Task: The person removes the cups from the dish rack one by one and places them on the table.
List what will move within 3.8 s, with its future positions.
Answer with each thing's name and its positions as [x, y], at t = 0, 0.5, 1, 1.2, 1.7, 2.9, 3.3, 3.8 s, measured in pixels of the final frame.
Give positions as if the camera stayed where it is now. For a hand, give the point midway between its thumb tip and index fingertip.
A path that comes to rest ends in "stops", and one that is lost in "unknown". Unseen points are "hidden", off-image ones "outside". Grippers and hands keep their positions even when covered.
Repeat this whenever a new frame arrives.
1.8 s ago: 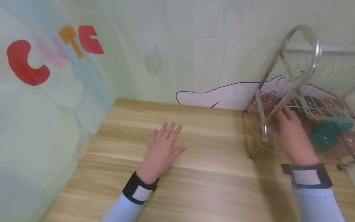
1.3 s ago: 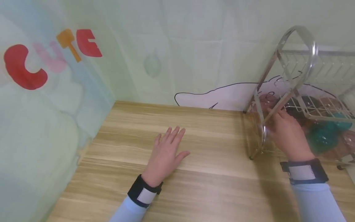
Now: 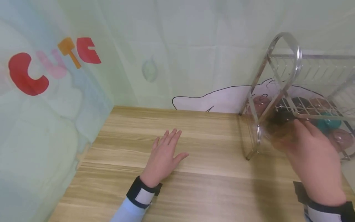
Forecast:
amber translucent cup: [285, 136] [274, 141] [226, 134] [217, 132] [207, 131] [196, 127] [172, 116] [142, 110]
left hand: [178, 142] [175, 138] [178, 133] [179, 132] [185, 127] [181, 120] [161, 111] [134, 106]
right hand: [277, 137] [269, 134] [224, 131] [215, 130] [204, 133] [200, 135] [215, 132] [242, 130]

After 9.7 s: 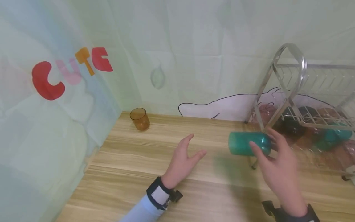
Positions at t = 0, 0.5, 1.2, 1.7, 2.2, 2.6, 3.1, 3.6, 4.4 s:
teal translucent cup: [250, 144] [231, 137] [218, 131] [214, 133] [211, 134] [207, 133] [196, 129] [171, 117] [160, 119]
left hand: [192, 141] [191, 139] [194, 133] [199, 130] [197, 128] [196, 127] [186, 124] [163, 114] [154, 115]
right hand: [252, 135] [230, 131] [220, 132] [216, 136] [213, 137] [208, 138] [213, 140] [244, 138] [231, 141]

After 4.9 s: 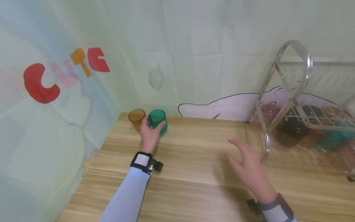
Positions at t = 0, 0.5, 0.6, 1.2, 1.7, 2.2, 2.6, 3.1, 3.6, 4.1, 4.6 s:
dark gray translucent cup: [292, 131] [292, 131] [292, 131] [292, 131] [292, 131] [292, 131] [291, 132] [289, 130] [289, 133] [292, 135] [296, 148]
left hand: [152, 118] [152, 119] [151, 119] [151, 120] [170, 119] [191, 135] [197, 146] [199, 153] [199, 153] [198, 151] [195, 150]
right hand: [219, 145] [219, 145] [219, 145] [226, 145] [261, 136] [283, 129] [279, 125] [276, 124] [276, 128] [281, 130] [284, 136]

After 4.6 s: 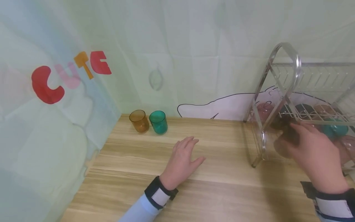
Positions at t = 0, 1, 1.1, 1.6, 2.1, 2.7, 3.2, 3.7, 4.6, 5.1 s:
dark gray translucent cup: [287, 141] [248, 149] [242, 146] [230, 133] [218, 129] [212, 131] [210, 132] [204, 130] [182, 124] [178, 124]
left hand: [195, 148] [194, 145] [193, 144] [190, 137] [188, 127] [199, 129] [197, 129] [195, 126] [176, 121] [171, 119]
right hand: [279, 133] [239, 143] [234, 139] [223, 131] [215, 129] [210, 134] [208, 137] [206, 138] [212, 138] [211, 138]

